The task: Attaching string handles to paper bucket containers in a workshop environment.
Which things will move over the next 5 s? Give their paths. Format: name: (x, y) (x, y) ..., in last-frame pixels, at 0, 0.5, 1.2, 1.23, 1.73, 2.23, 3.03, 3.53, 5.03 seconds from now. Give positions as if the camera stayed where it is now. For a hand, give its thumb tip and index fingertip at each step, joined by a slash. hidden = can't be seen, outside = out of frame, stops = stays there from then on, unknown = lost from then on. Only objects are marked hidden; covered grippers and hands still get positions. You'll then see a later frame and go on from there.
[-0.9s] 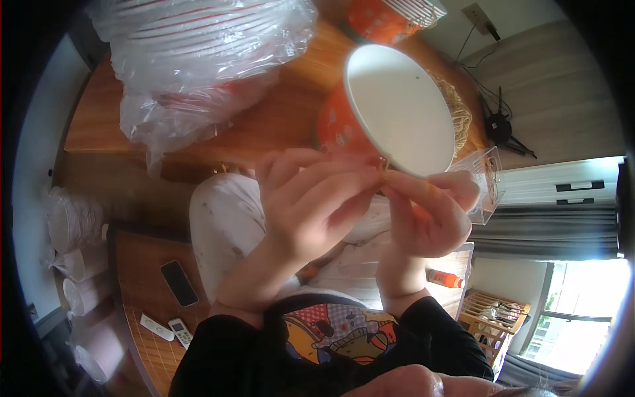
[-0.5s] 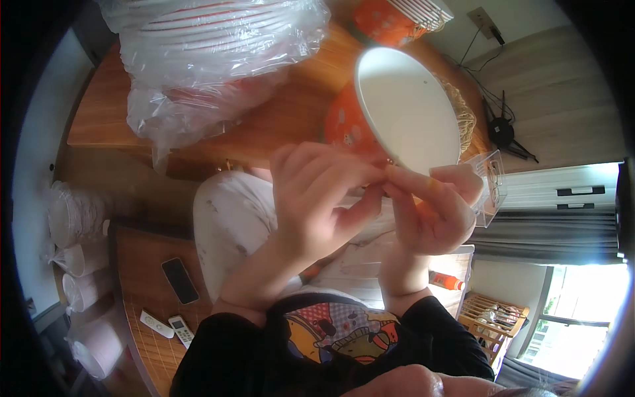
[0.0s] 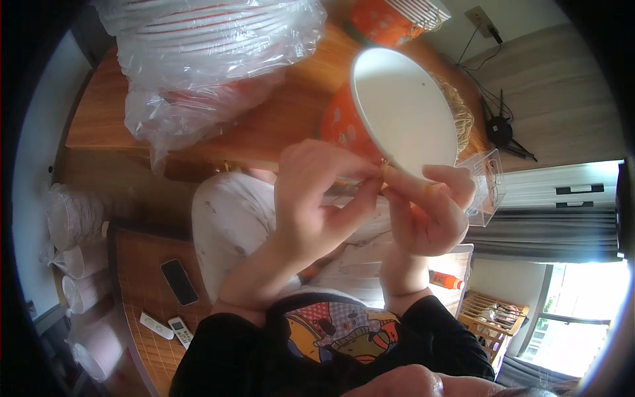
piece of tan twine: (385, 167) (382, 170) (387, 174) (387, 174) (385, 170) (384, 172) (384, 176) (388, 177) (370, 181)
left hand: (359, 182)/(363, 175) (356, 189)/(362, 179) (355, 188)/(368, 181) (355, 189)/(368, 181) (355, 188)/(365, 183) (362, 192)/(368, 185) (368, 195)/(370, 187) (370, 197)/(375, 190) (360, 189)/(359, 181)
right hand: (377, 188)/(393, 178) (380, 186)/(392, 175) (381, 188)/(397, 178) (383, 189)/(399, 180) (386, 192)/(394, 183) (389, 189)/(408, 192) (384, 197)/(393, 188) (388, 197)/(396, 188) (369, 194)/(405, 187)

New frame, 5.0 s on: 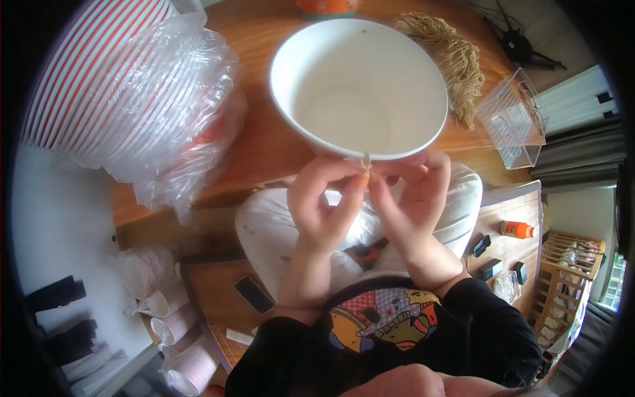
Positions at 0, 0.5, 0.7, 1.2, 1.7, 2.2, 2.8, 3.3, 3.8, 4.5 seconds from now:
piece of tan twine: (366, 165) (369, 164) (368, 164) (369, 167) (372, 169) (372, 169) (375, 169) (377, 176) (378, 176) (379, 192)
left hand: (360, 177)/(356, 169) (359, 179)/(357, 168) (366, 180)/(361, 168) (363, 178)/(359, 170) (363, 180)/(361, 173) (366, 180)/(363, 176) (365, 178)/(365, 170) (371, 194)/(385, 187) (375, 194)/(383, 191) (362, 168)/(380, 162)
right hand: (370, 178)/(407, 158) (368, 184)/(402, 159) (370, 184)/(402, 159) (374, 196)/(410, 171) (380, 200)/(420, 182) (377, 197)/(384, 187) (372, 205)/(382, 191) (371, 214)/(378, 203) (371, 218)/(380, 210) (371, 242)/(377, 237)

